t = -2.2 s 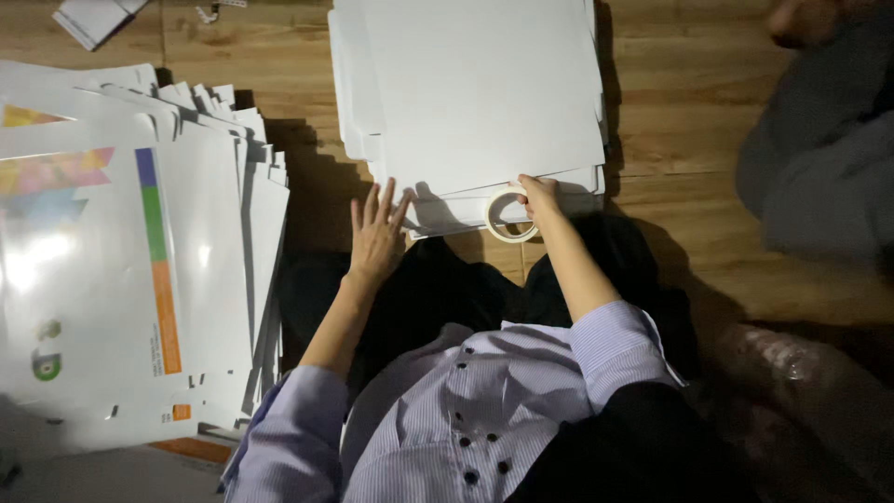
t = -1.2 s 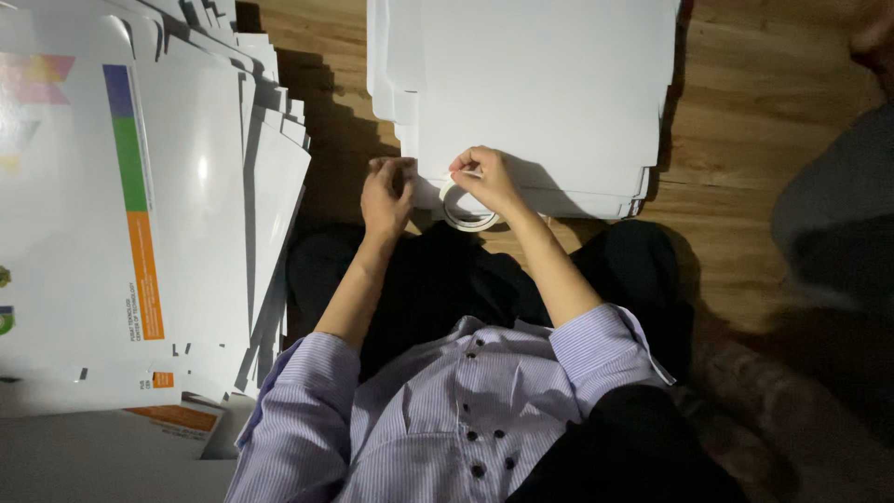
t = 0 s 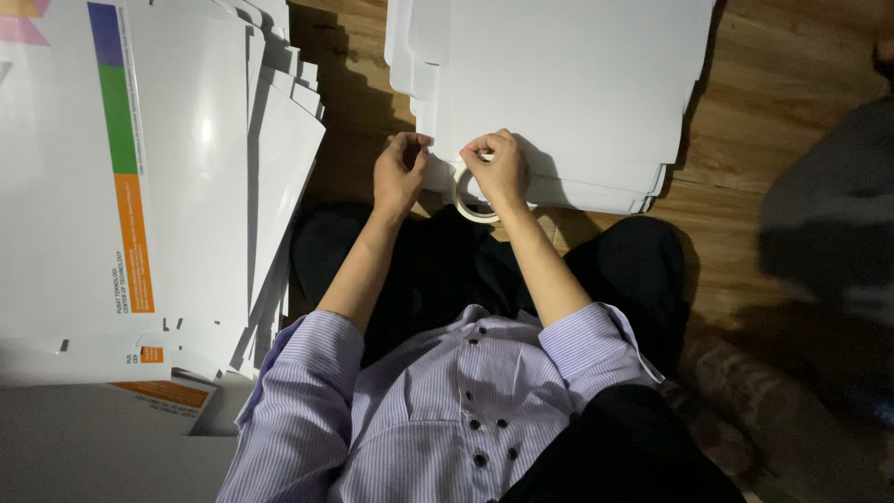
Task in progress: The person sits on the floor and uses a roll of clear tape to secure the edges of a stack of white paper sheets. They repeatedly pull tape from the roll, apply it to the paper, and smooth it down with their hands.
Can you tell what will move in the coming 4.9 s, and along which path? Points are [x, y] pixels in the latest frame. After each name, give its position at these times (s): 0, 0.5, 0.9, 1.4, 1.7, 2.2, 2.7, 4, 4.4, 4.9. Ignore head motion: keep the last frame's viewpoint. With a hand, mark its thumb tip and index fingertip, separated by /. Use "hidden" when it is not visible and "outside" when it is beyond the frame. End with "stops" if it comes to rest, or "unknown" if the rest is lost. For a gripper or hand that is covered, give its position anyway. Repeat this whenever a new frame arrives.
roll of tape: [479, 196] [478, 197] [477, 197] [476, 196] [476, 197] [494, 203] [558, 183] [612, 195] stops
left hand: [426, 155]/[427, 144] [425, 155]/[427, 143] [426, 155]/[426, 144] [438, 154]/[429, 145] [454, 158]/[429, 147] [456, 158]/[428, 145] [457, 158]/[426, 138] stops
right hand: [463, 157]/[468, 155] [461, 157]/[466, 157] [460, 156]/[465, 156] [460, 156]/[465, 159] [461, 155]/[465, 160] [474, 157]/[470, 154] [530, 158]/[533, 161] [603, 164]/[597, 161] [606, 166]/[599, 165] [601, 161]/[591, 161]

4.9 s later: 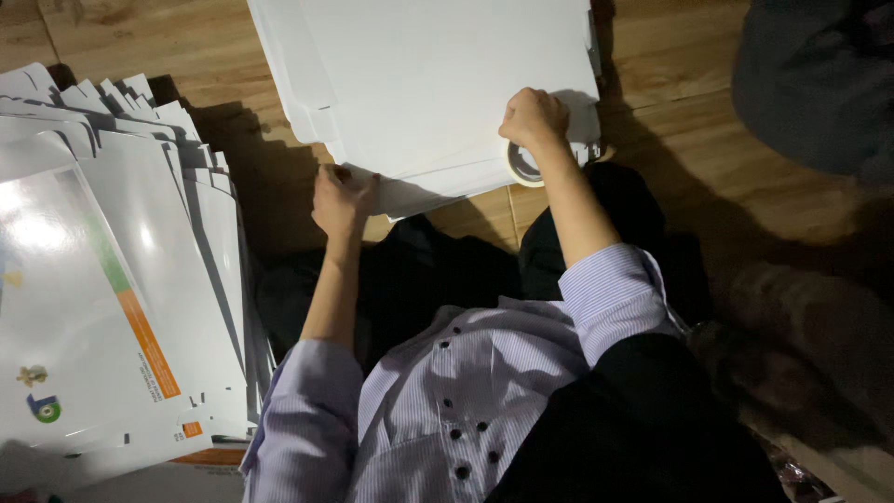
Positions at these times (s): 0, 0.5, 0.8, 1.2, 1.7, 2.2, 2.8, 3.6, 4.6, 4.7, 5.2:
roll of tape: [531, 159] [485, 179] [490, 173] [492, 177] [548, 157] [603, 140] [596, 143] [598, 141] [601, 136] [601, 137] [659, 138]
white die-cut sheet with printed face: [436, 64] [420, 48] stops
left hand: [374, 178]/[338, 171] [389, 194]/[353, 159] [397, 180]/[337, 149] [469, 200]/[458, 140] [472, 201]/[460, 141] [476, 200]/[460, 141] [478, 201]/[460, 142] [477, 200]/[460, 142] [547, 174]/[555, 115] [544, 177]/[555, 119] [530, 166]/[517, 114]
right hand: [512, 130]/[504, 134] [462, 144]/[456, 149] [463, 136]/[458, 142] [469, 136]/[467, 143] [509, 134]/[521, 137] [570, 121]/[572, 121] [570, 123]/[567, 121] [572, 122]/[568, 123] [573, 119]/[575, 124] [571, 115]/[573, 120] [604, 76]/[623, 107]

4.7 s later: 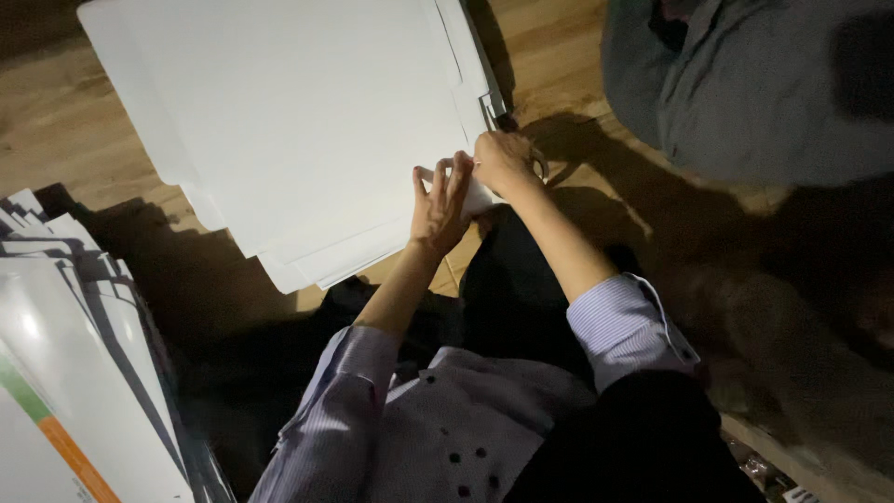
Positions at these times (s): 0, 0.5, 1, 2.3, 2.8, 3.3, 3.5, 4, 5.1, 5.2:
roll of tape: [511, 179] [560, 180] [493, 275] [358, 285] [333, 276] [353, 265] [329, 287] stops
white die-cut sheet with printed face: [300, 112] [300, 112] [292, 100] outside [8, 423] stops
left hand: [471, 218]/[468, 162] [451, 214]/[427, 166] [249, 238]/[246, 248] outside [270, 333]/[240, 295] [300, 301]/[274, 262] [279, 290]/[268, 271] [281, 274]/[276, 270] [273, 263]/[262, 279] [274, 264]/[264, 278]
right hand: [477, 162]/[483, 165] [494, 129]/[522, 153] [428, 251]/[444, 231] [339, 263]/[341, 265] [298, 248]/[295, 245] [321, 235]/[322, 233] [300, 256]/[298, 255] [300, 252]/[302, 252] [288, 255]/[292, 258] [293, 253]/[295, 239]

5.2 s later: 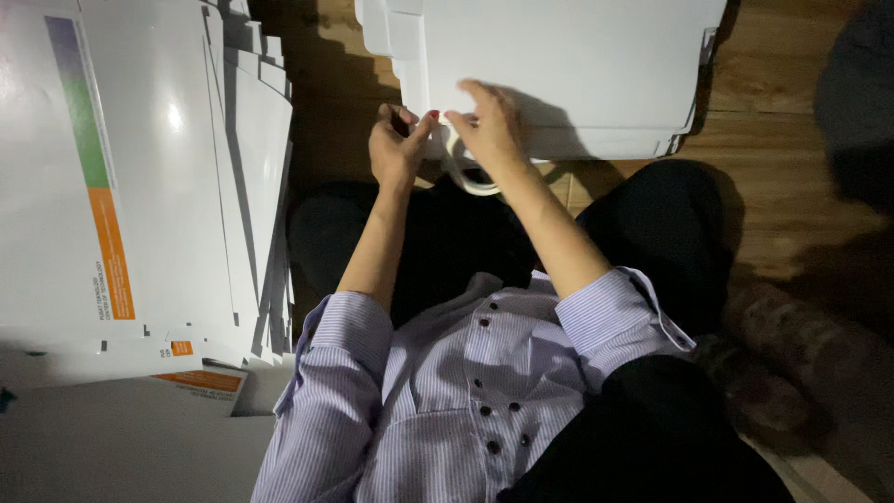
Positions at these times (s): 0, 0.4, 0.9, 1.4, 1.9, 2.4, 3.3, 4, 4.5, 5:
roll of tape: [475, 165] [610, 148] [611, 161] [604, 162] [601, 161] [602, 162] [593, 158] [599, 158] [705, 139] [698, 148]
left hand: [431, 115]/[410, 127] [435, 113]/[413, 124] [438, 114]/[416, 128] [437, 113]/[415, 125] [439, 112]/[415, 125] [439, 113]/[414, 126] [500, 148]/[465, 83] [571, 173]/[579, 108] stops
right hand: [452, 113]/[460, 98] [583, 121]/[584, 125] [595, 123]/[597, 122] [589, 123]/[594, 124] [587, 122]/[593, 122] [590, 123]/[591, 124] [593, 113]/[586, 121] [594, 102]/[606, 106] [678, 117]/[681, 122] [687, 119]/[683, 120]

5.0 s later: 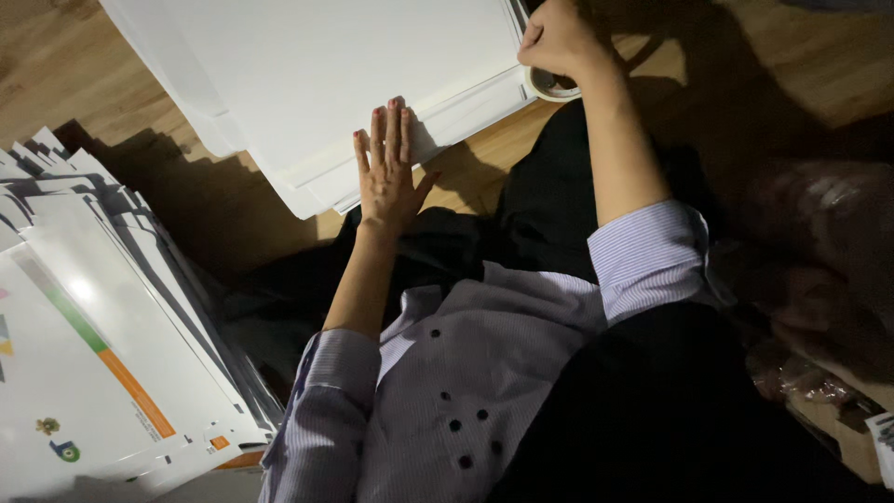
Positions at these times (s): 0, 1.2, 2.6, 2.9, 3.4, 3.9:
roll of tape: [556, 74] [554, 80] [562, 65] [575, 18] [472, 168] [472, 166]
white die-cut sheet with printed face: [335, 59] [335, 59] [335, 59] [335, 59] [340, 26] [290, 15]
left hand: [441, 172]/[404, 111] [437, 172]/[404, 113] [510, 109]/[515, 53] [526, 124]/[523, 63] [287, 154]/[261, 150] [280, 166]/[277, 168]
right hand: [528, 53]/[524, 56] [523, 61]/[526, 53] [522, 55]/[524, 54] [514, 51]/[514, 49] [383, 143]/[425, 89] [401, 162]/[422, 107]

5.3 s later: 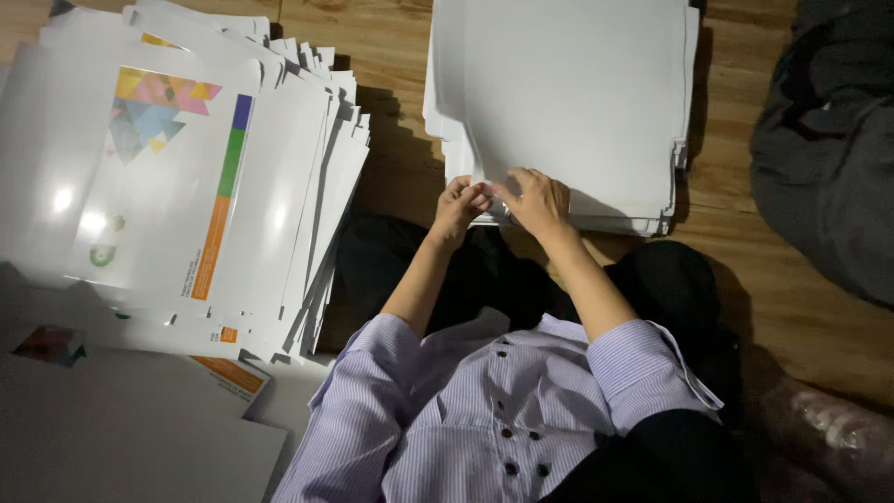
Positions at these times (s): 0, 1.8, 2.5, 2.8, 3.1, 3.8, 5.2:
roll of tape: [524, 212] [611, 220] [583, 213] [531, 207] [517, 204] [506, 199] [504, 204]
white die-cut sheet with printed face: [566, 87] [208, 168] stops
left hand: [481, 186]/[477, 181] [447, 228]/[448, 180] [514, 214]/[502, 161] [500, 220]/[472, 169] [494, 226]/[467, 174] [461, 184]/[460, 172] [469, 187]/[458, 159]
right hand: [491, 185]/[507, 174] [612, 165]/[624, 151] [577, 177]/[577, 181] [523, 193]/[524, 191] [499, 182]/[503, 180] [490, 174]/[489, 177] [482, 177]/[486, 177]

